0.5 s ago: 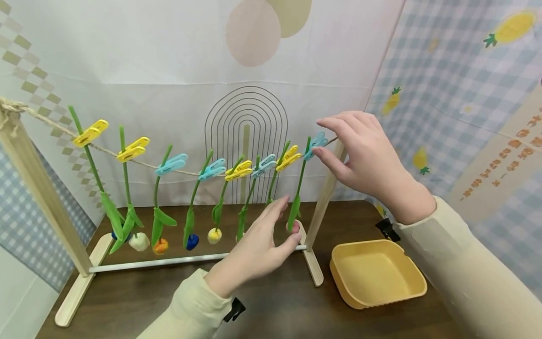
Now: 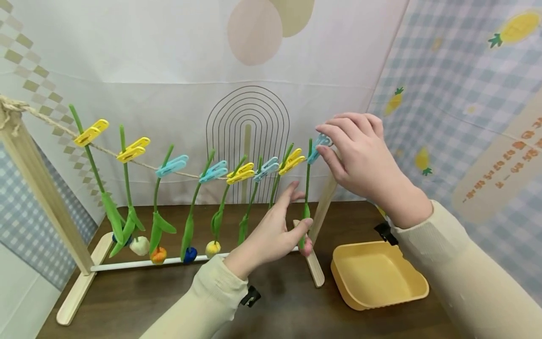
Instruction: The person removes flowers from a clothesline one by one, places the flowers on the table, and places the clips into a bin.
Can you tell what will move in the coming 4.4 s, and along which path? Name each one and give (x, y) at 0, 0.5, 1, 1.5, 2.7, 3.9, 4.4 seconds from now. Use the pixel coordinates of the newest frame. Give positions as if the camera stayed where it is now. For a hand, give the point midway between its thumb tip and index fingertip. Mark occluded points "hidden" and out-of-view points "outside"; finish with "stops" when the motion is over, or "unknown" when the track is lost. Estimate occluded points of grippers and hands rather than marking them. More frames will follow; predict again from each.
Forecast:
pink tulip: (307, 200) (301, 207) (303, 207) (294, 214) (186, 298) (160, 318) (165, 314)
blue clothespin: (318, 148) (319, 151) (315, 152) (324, 147) (345, 236) (353, 262) (351, 263)
left hand: (307, 198) (308, 196) (309, 200) (301, 211) (226, 291) (201, 313) (201, 308)
right hand: (320, 139) (325, 141) (323, 150) (335, 144) (350, 234) (355, 260) (354, 262)

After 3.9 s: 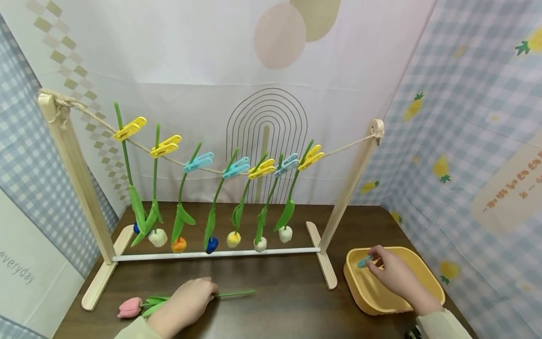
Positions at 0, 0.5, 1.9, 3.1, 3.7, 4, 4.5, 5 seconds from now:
pink tulip: (182, 299) (186, 296) (168, 303) stops
white tulip: (290, 195) (290, 195) (290, 195) (290, 195) (302, 201) (301, 207) (294, 211) (286, 215)
blue clothespin: (365, 262) (363, 264) (374, 279) stops
yellow clothespin: (311, 157) (311, 157) (311, 157) (311, 157) (311, 167) (312, 171) (315, 162) (316, 166)
left hand: (217, 299) (217, 295) (253, 278) (300, 192) (303, 189) (301, 190) (295, 193) (291, 200)
right hand: (367, 260) (366, 263) (346, 231) (318, 155) (318, 161) (319, 167) (326, 166) (324, 167)

